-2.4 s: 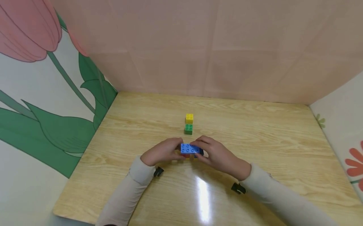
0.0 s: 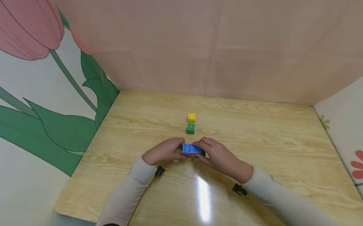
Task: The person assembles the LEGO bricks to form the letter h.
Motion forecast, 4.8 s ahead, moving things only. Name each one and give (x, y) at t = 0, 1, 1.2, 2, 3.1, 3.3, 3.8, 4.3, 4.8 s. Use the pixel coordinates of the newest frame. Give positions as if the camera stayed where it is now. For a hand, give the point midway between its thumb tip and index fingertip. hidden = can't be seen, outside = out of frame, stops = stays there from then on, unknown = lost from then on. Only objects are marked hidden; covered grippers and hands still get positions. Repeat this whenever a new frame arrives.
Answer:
right hand: (201, 151) (201, 151) (200, 150) (201, 151) (204, 136) (204, 133) (203, 129) stops

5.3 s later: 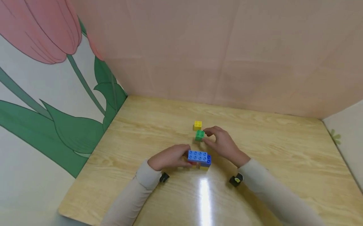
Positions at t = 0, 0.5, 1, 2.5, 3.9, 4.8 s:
green 2x2 brick: (200, 136) (200, 136) (197, 143) (194, 151) stops
right hand: (210, 136) (211, 137) (207, 144) (205, 151) stops

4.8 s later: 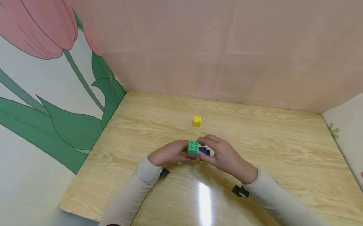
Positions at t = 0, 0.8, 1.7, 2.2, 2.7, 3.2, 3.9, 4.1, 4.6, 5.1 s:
dark-blue-on-yellow brick stack: (205, 159) (205, 159) (205, 159) (205, 159) (205, 159) (205, 159) (206, 154) (207, 154) (206, 153) (205, 151)

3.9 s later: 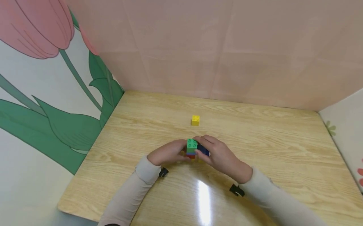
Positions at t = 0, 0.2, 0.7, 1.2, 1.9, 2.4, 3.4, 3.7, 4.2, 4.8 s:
right hand: (201, 146) (200, 146) (201, 143) (200, 142) (201, 141) (200, 141) (200, 141) (202, 139) (207, 123) (208, 120)

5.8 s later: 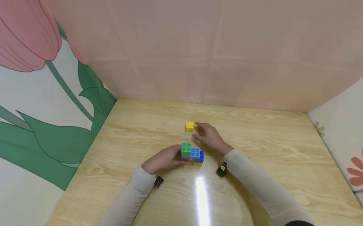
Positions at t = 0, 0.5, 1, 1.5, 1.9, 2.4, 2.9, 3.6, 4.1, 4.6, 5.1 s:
yellow 2x2 brick: (189, 127) (189, 127) (190, 126) (189, 127) (189, 128) (191, 132) (195, 133) (194, 133) (192, 137) (188, 143) (187, 144)
right hand: (201, 129) (200, 128) (199, 126) (199, 126) (199, 128) (201, 132) (205, 133) (205, 135) (203, 139) (199, 144) (198, 144)

